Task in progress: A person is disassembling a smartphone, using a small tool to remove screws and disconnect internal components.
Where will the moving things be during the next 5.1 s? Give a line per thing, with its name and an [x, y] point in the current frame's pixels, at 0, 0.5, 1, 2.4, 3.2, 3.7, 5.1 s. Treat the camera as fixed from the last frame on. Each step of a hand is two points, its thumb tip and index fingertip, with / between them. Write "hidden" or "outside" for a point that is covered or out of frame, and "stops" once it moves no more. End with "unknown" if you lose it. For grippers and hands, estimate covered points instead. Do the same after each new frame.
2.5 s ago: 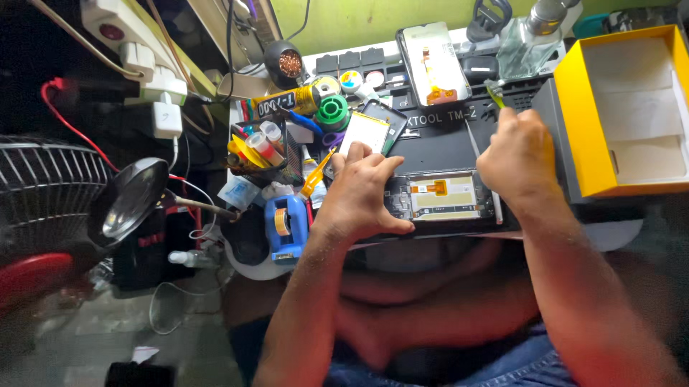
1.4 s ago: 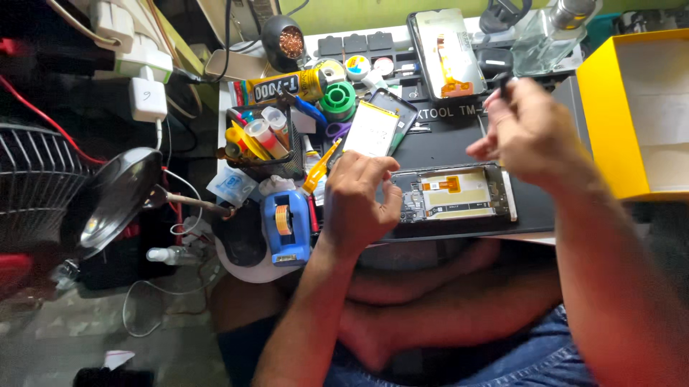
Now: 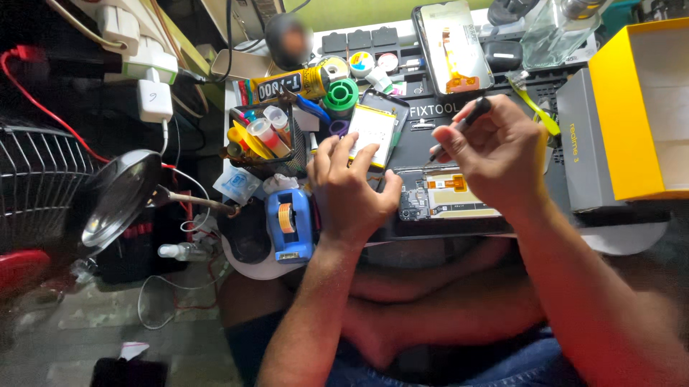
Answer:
precision screwdriver: [461, 127] [425, 137] [409, 153] [414, 142] [421, 141] [421, 141] [442, 126]
left hand: [386, 175]/[378, 148] [381, 164]/[394, 161] [389, 180]/[394, 174] [391, 181]/[395, 175] [406, 184]/[399, 174] [405, 183]/[400, 175] [398, 163]/[400, 162]
right hand: [437, 130]/[458, 126] [413, 143]/[425, 133] [405, 143]/[410, 139] [400, 154]/[404, 129] [409, 147]/[421, 129] [408, 147]/[420, 132] [418, 130]/[447, 110]

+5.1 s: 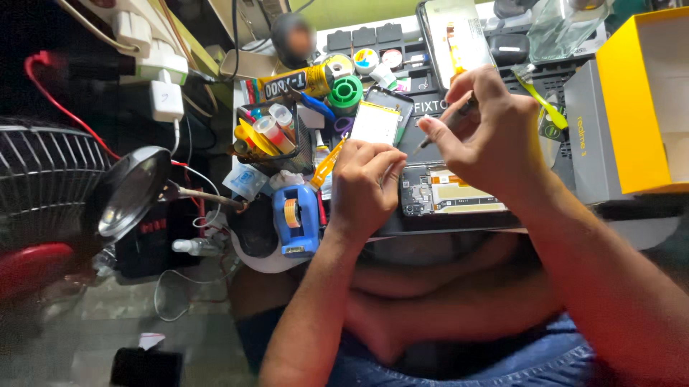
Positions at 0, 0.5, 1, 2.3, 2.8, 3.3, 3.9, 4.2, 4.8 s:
precision screwdriver: [445, 121] [434, 139] [535, 91] [429, 149] [417, 163] [415, 161] [414, 153] [413, 156] [419, 152]
left hand: [401, 158]/[403, 158] [400, 124]/[401, 119] [415, 113]/[430, 116] [396, 166]/[401, 156] [401, 171]/[401, 165] [398, 171]/[402, 168] [397, 178]/[404, 172] [400, 190]/[403, 179] [401, 190]/[402, 179]
right hand: [421, 126]/[449, 105] [411, 153]/[433, 132] [508, 74]/[557, 66] [416, 156]/[422, 133] [402, 179]/[403, 160] [404, 168]/[409, 152] [407, 169]/[415, 144] stops

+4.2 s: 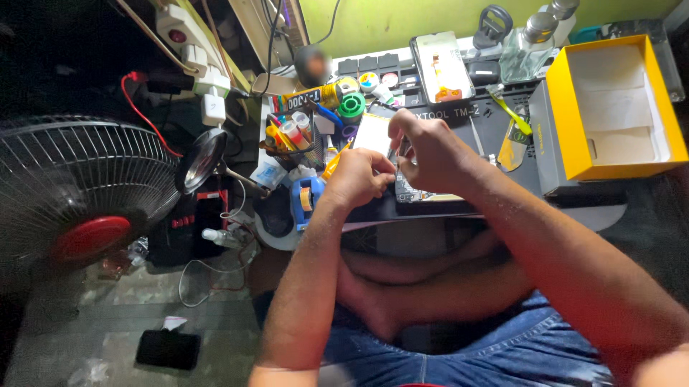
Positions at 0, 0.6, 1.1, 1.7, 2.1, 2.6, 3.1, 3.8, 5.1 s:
precision screwdriver: [401, 147] [405, 145] [414, 141] [415, 138] [456, 107] [473, 104] [453, 124] [408, 163] [410, 156]
left hand: [393, 179]/[396, 171] [394, 180]/[396, 171] [394, 176]/[397, 169] [398, 175]/[398, 166] [429, 147]/[429, 140] [419, 130]/[424, 136] [394, 135]/[398, 130] [396, 181]/[398, 172] [399, 184]/[400, 177]
right hand: [395, 162]/[398, 137] [393, 158]/[400, 138] [404, 155]/[412, 135] [405, 147]/[415, 130] [436, 113]/[457, 96] [451, 110]/[475, 94] [439, 127]/[453, 114] [402, 174]/[399, 157] [399, 168]/[403, 148]

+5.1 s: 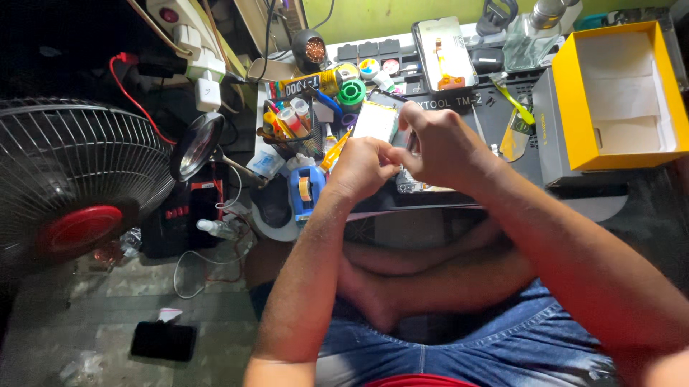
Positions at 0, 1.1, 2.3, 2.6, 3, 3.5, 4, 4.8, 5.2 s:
precision screwdriver: [411, 142] [417, 136] [420, 136] [420, 136] [418, 136] [465, 91] [464, 109] [461, 121] [439, 141]
left hand: [398, 171]/[399, 164] [393, 169]/[396, 164] [399, 177]/[401, 167] [398, 176]/[400, 166] [397, 174]/[400, 165] [418, 125]/[418, 128] [409, 114]/[416, 111] [414, 123]/[410, 118] [417, 117]/[411, 122]
right hand: [400, 155]/[404, 134] [411, 150]/[415, 129] [409, 147]/[417, 129] [411, 151]/[416, 132] [409, 148]/[413, 131] [443, 97]/[465, 81] [445, 112]/[467, 97] [445, 128]/[455, 113] [428, 149]/[435, 132]

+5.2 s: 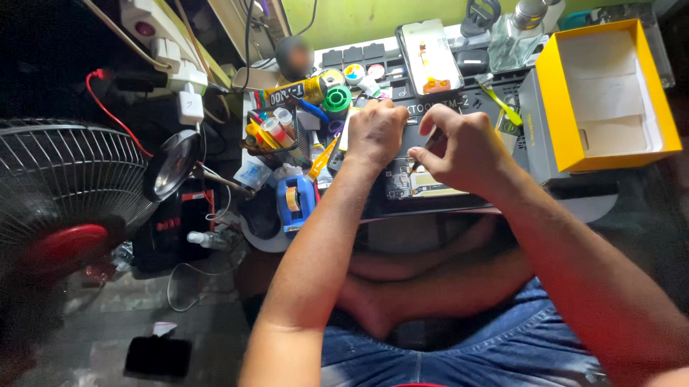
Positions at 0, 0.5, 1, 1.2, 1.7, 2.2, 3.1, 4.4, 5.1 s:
precision screwdriver: [427, 145] [428, 164] [417, 179] [408, 180] [409, 169] [414, 163] [430, 149] [414, 166] [403, 181]
left hand: [407, 120]/[401, 125] [399, 127]/[396, 126] [403, 169]/[401, 160] [404, 179]/[402, 171] [387, 124]/[382, 112] [403, 179]/[404, 170] [408, 194]/[415, 180] [387, 181]/[390, 166] [382, 153]/[354, 107]
right hand: [417, 154]/[423, 137] [414, 172]/[424, 155] [413, 187]/[414, 178] [412, 182]/[413, 178] [409, 178]/[409, 165] [410, 173]/[415, 161] [426, 165]/[429, 141] [407, 176]/[413, 158] [398, 190]/[393, 175]

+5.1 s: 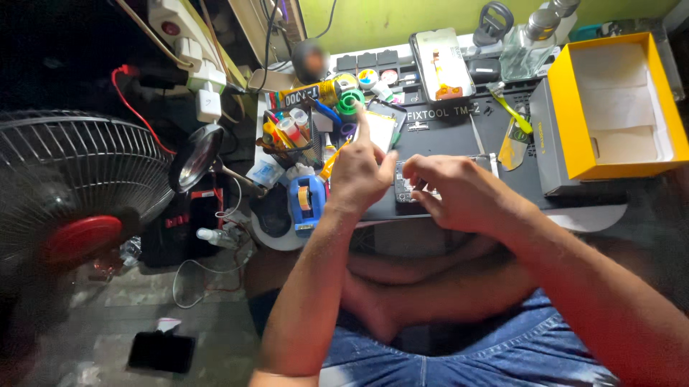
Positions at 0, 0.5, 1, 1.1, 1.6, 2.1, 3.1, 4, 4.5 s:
precision screwdriver: [419, 185] [422, 181] [429, 179] [427, 177] [425, 177] [423, 176] [426, 167] [496, 106] [473, 115]
left hand: [397, 157]/[371, 111] [405, 124]/[407, 118] [394, 116]/[373, 97] [392, 126]/[401, 130] [415, 188]/[409, 182] [417, 192]/[414, 176] [410, 209]/[411, 192] [410, 123]/[420, 118] [398, 154]/[398, 136]
right hand: [413, 193]/[409, 178] [413, 186]/[412, 167] [414, 187]/[419, 166] [414, 185]/[422, 167] [416, 185]/[420, 179] [411, 185]/[415, 169] [415, 178]/[422, 158] [479, 107]/[497, 94] [456, 116]/[471, 93]

